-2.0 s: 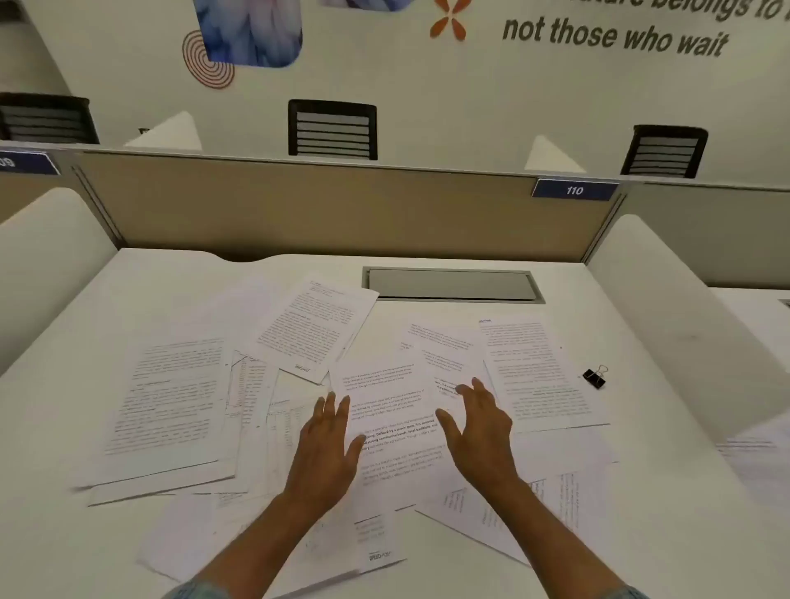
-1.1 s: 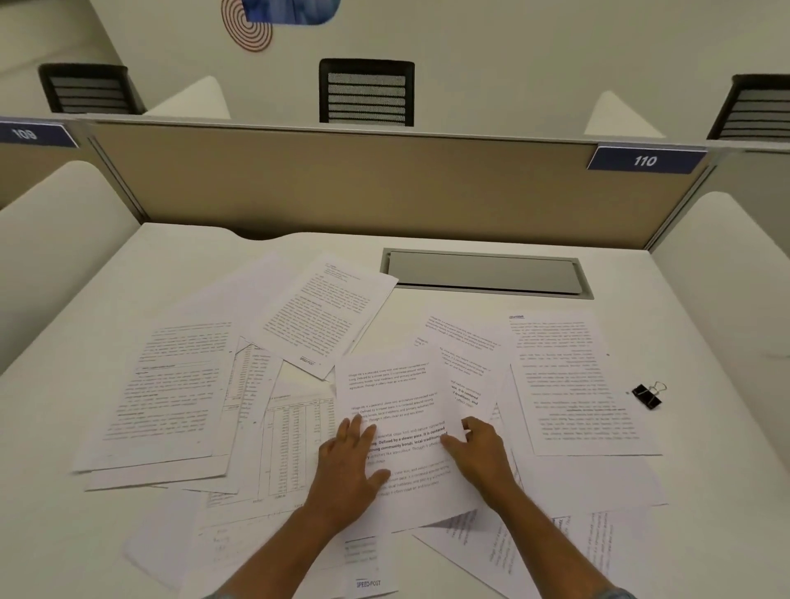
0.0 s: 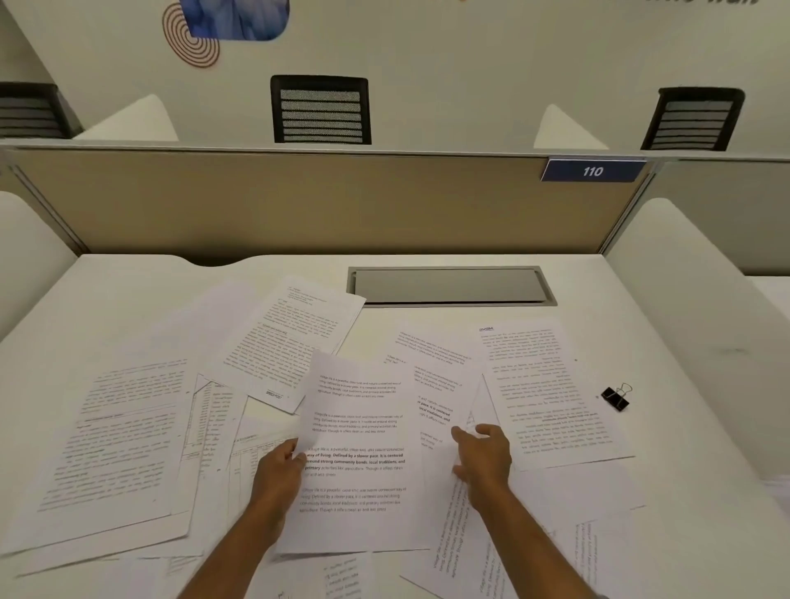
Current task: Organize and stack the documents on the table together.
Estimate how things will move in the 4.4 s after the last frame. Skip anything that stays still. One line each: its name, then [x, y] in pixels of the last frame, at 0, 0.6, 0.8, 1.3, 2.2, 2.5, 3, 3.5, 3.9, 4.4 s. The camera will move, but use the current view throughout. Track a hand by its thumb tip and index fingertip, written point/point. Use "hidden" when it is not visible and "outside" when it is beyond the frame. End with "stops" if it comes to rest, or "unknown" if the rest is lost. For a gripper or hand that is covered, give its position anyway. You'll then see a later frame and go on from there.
printed sheet with bold lines: [358, 455] [356, 447] [362, 440] [399, 424] [401, 416] [400, 423] [402, 425] [373, 396] [425, 440] [422, 432]
printed sheet with bold lines: [438, 383] [436, 394] [454, 407] hidden hidden hidden hidden hidden hidden hidden
dense text sheet with logo: [543, 390] [543, 390] [543, 390] [543, 390] [543, 390] [534, 392] [525, 377] [515, 389] [507, 424] hidden
left hand: [300, 456]/[299, 439] [299, 457]/[308, 443] [305, 445]/[318, 435] [342, 427]/[351, 418] [344, 427]/[347, 414] [343, 434]/[347, 421] [346, 436]/[349, 421] [319, 422]/[324, 405] [364, 445]/[371, 433] [368, 452]/[364, 433]
right hand: [454, 426]/[475, 425] [458, 434]/[453, 421] [473, 446]/[466, 436] [459, 451]/[447, 442] [561, 430]/[608, 425] [584, 421]/[601, 420] [584, 423]/[583, 416] [578, 437]/[576, 425] [515, 469]/[510, 459] [574, 460]/[611, 444]

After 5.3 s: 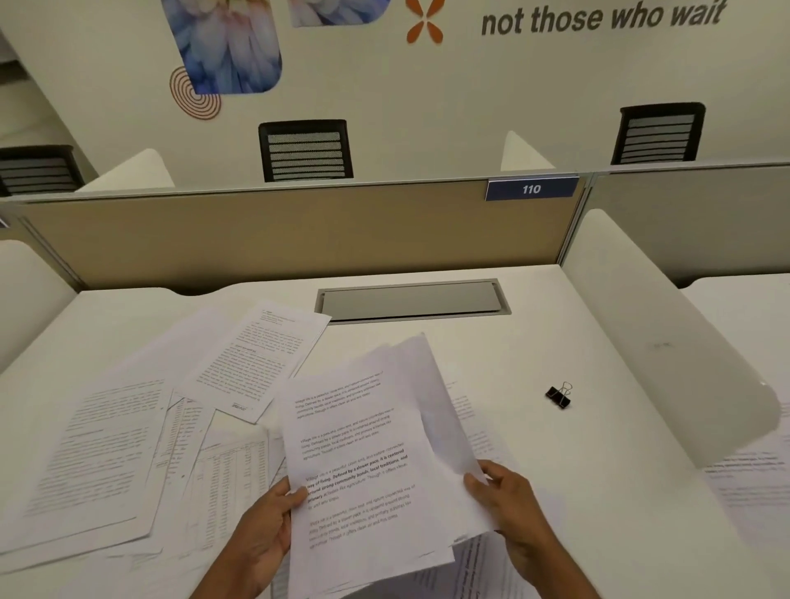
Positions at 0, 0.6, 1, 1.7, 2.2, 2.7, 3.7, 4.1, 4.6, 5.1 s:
printed sheet with bold lines: [360, 469] [292, 488] [242, 489] [253, 499] [274, 498] hidden hidden hidden hidden hidden
printed sheet with bold lines: [475, 568] [475, 568] [456, 548] [483, 476] [349, 480] [341, 470] [311, 464] [310, 489] [308, 497] [318, 492]
text sheet with footer logo: [472, 420] [472, 420] [472, 420] [472, 420] [472, 420] [472, 420] [411, 467] [368, 468] [339, 470] [329, 463]
left hand: [307, 494]/[315, 472] [237, 515]/[242, 489] [192, 533]/[193, 505] [203, 535]/[205, 508] [279, 501]/[277, 477] [276, 464]/[293, 458] [275, 489]/[277, 466] [272, 515]/[272, 496] [275, 520]/[274, 502] [276, 513]/[276, 493]
right hand: [463, 480]/[459, 471] [469, 497]/[485, 461] [469, 513]/[488, 460] [526, 463]/[524, 458] [401, 471]/[401, 462] [383, 461]/[389, 438] [485, 460]/[477, 453] [401, 480]/[429, 450] [389, 493]/[407, 459] [394, 487]/[396, 475]

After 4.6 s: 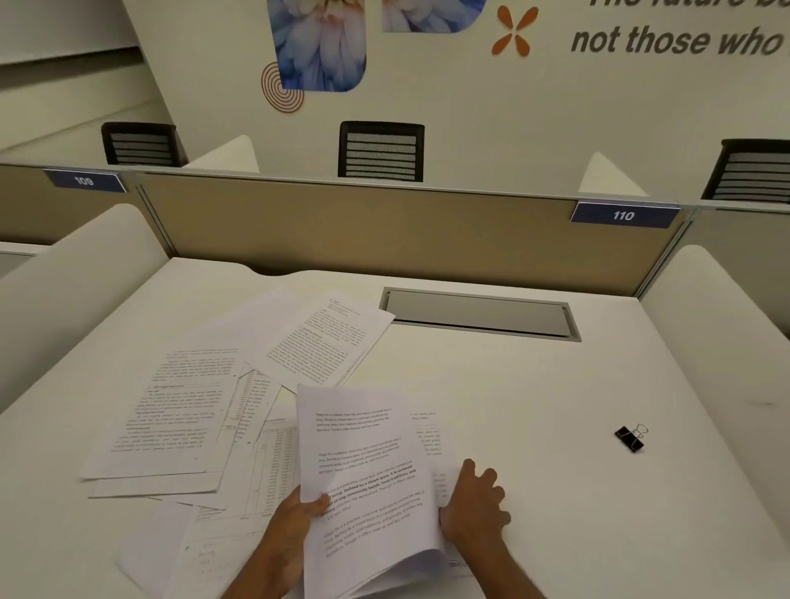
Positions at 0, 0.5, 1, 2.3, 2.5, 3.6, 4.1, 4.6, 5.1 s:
printed sheet with bold lines: [367, 488] [381, 484] [385, 487] [216, 378] [217, 383] [248, 351] [231, 379] [88, 376] [108, 384]
dense text sheet with logo: [323, 341] [323, 341] [323, 341] [323, 341] [318, 343] [332, 333] [305, 350] hidden hidden
left hand: [331, 503]/[331, 485] [334, 496]/[335, 477] [338, 501]/[336, 470] [191, 398]/[196, 384] [195, 401]/[197, 388] [222, 369]/[238, 359] [210, 405]/[222, 386] [87, 410]/[103, 394] [95, 415]/[108, 396]
right hand: [443, 501]/[464, 471] [450, 497]/[453, 485] [451, 498]/[442, 491] [320, 358]/[364, 355] [313, 362]/[361, 352] [347, 355]/[349, 341] [298, 386]/[298, 374] [230, 386]/[252, 376] [212, 386]/[249, 376]

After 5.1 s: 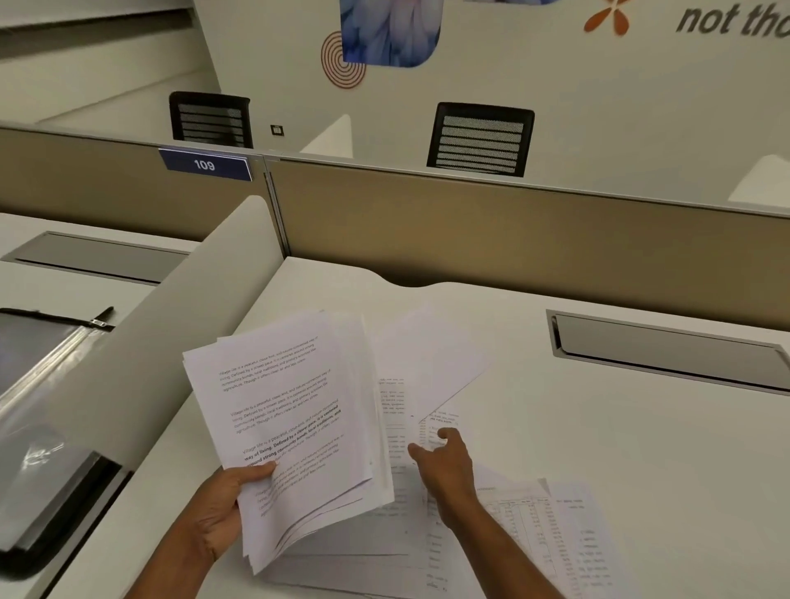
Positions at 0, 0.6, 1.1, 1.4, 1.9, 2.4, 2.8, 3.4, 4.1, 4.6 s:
printed sheet with bold lines: [281, 432] [271, 440] [389, 489] [437, 517] [474, 531] [463, 537] [445, 519] [418, 501] [528, 588] outside
sheet with text paragraphs: [389, 475] [397, 467] [510, 498] hidden hidden hidden hidden hidden hidden hidden
blank white sheet: [426, 354] [426, 354] [426, 354] [426, 354] [426, 354] [506, 398] [537, 388] [573, 469] [600, 507] hidden
sheet with printed table: [438, 426] [438, 426] [501, 443] hidden hidden hidden hidden hidden hidden hidden
left hand: [276, 474]/[282, 446] [271, 483]/[277, 453] [356, 526]/[361, 494] [408, 558]/[407, 521] [441, 589]/[438, 535] [424, 586]/[412, 532] [400, 578]/[408, 529] [399, 575]/[395, 507] outside/[474, 572] outside
right hand: [409, 443]/[438, 426] [422, 473]/[417, 455] [491, 514]/[485, 501] [520, 549]/[511, 525] [553, 530]/[537, 526] [554, 450]/[540, 467] [577, 427]/[578, 423] [623, 476]/[615, 467] [636, 552]/[605, 559] outside

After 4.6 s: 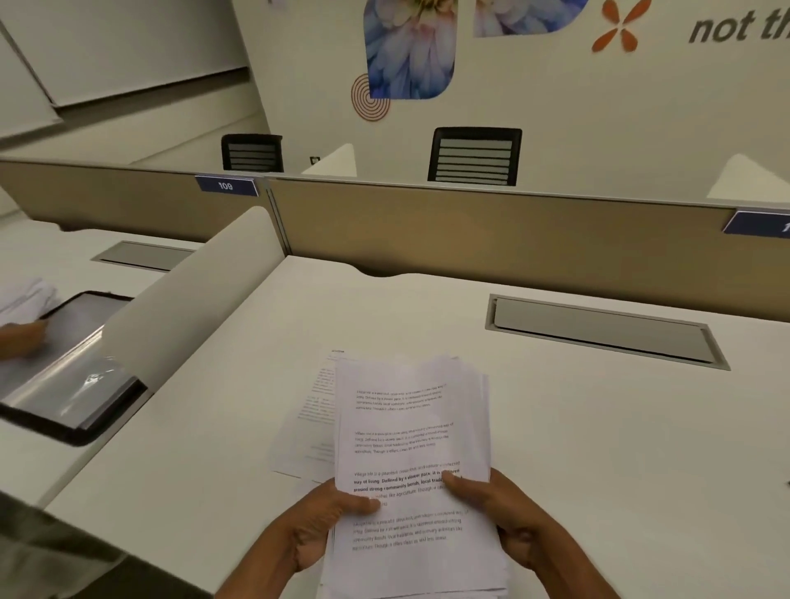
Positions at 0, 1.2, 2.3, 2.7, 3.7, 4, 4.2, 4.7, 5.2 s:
printed sheet with bold lines: [410, 479] [285, 388] [305, 405] [294, 428] [320, 462] [309, 466] [313, 467] [305, 466] [332, 462]
printed text sheet: [311, 420] [391, 403] [388, 488] hidden hidden hidden hidden hidden hidden
table sheet with handwriting: [430, 464] [430, 464] [430, 464] [401, 517] [388, 555] hidden hidden hidden hidden
printed form sheet: hidden hidden [298, 544] [298, 544] [298, 544] [298, 544] [397, 494] [390, 496] hidden
left hand: [383, 515]/[391, 483] [265, 414]/[280, 403] [278, 421]/[290, 398] [273, 438]/[279, 413] [283, 459]/[299, 449] [276, 465]/[283, 443] [277, 469]/[284, 448] [273, 470]/[285, 449] [300, 461]/[312, 444]
right hand: [438, 482]/[432, 469] [344, 409]/[392, 393] [375, 410]/[385, 409] [400, 494]/[459, 463] [367, 494]/[368, 488] [421, 493]/[448, 488] [408, 479]/[440, 483] [390, 499]/[389, 480] [377, 477]/[377, 474]

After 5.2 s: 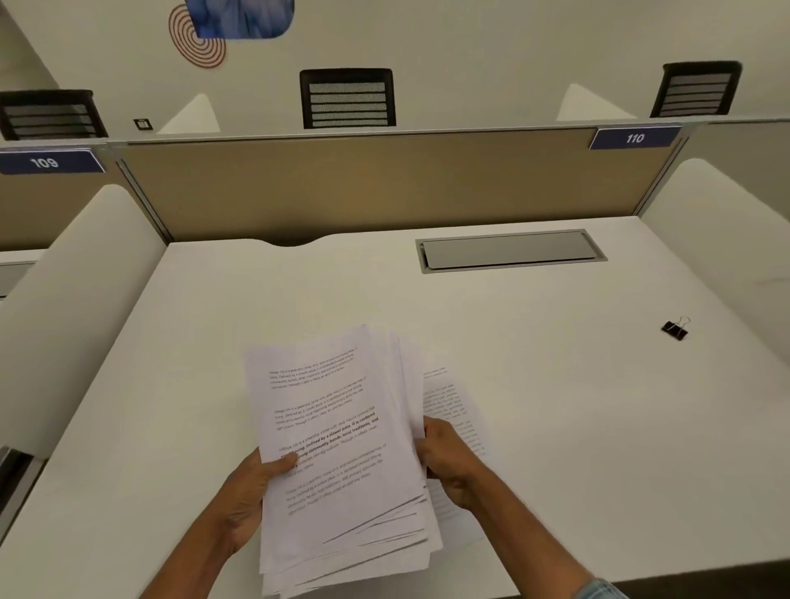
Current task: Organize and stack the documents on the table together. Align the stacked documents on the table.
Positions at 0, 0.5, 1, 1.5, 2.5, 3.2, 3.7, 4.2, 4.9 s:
printed sheet with bold lines: [333, 445] [291, 402] [258, 383] [360, 402] [458, 348] [467, 359] [486, 363] [466, 370] [456, 349]
text sheet with footer logo: [451, 414] [440, 466] [431, 467] [475, 390] hidden hidden hidden hidden hidden
left hand: [295, 458]/[299, 437] [272, 426]/[273, 398] [251, 418]/[264, 399] [332, 425]/[338, 401] [430, 366]/[423, 337] [428, 356]/[418, 335] [460, 354]/[452, 330] [440, 377]/[434, 351] [432, 374]/[421, 353]
right hand: [391, 439]/[387, 437] [455, 457]/[495, 421] [465, 452]/[476, 444] [479, 404]/[472, 392] [506, 354]/[508, 331] [504, 354]/[503, 339] [518, 336]/[517, 322] [492, 365]/[493, 350] [558, 379]/[542, 372]

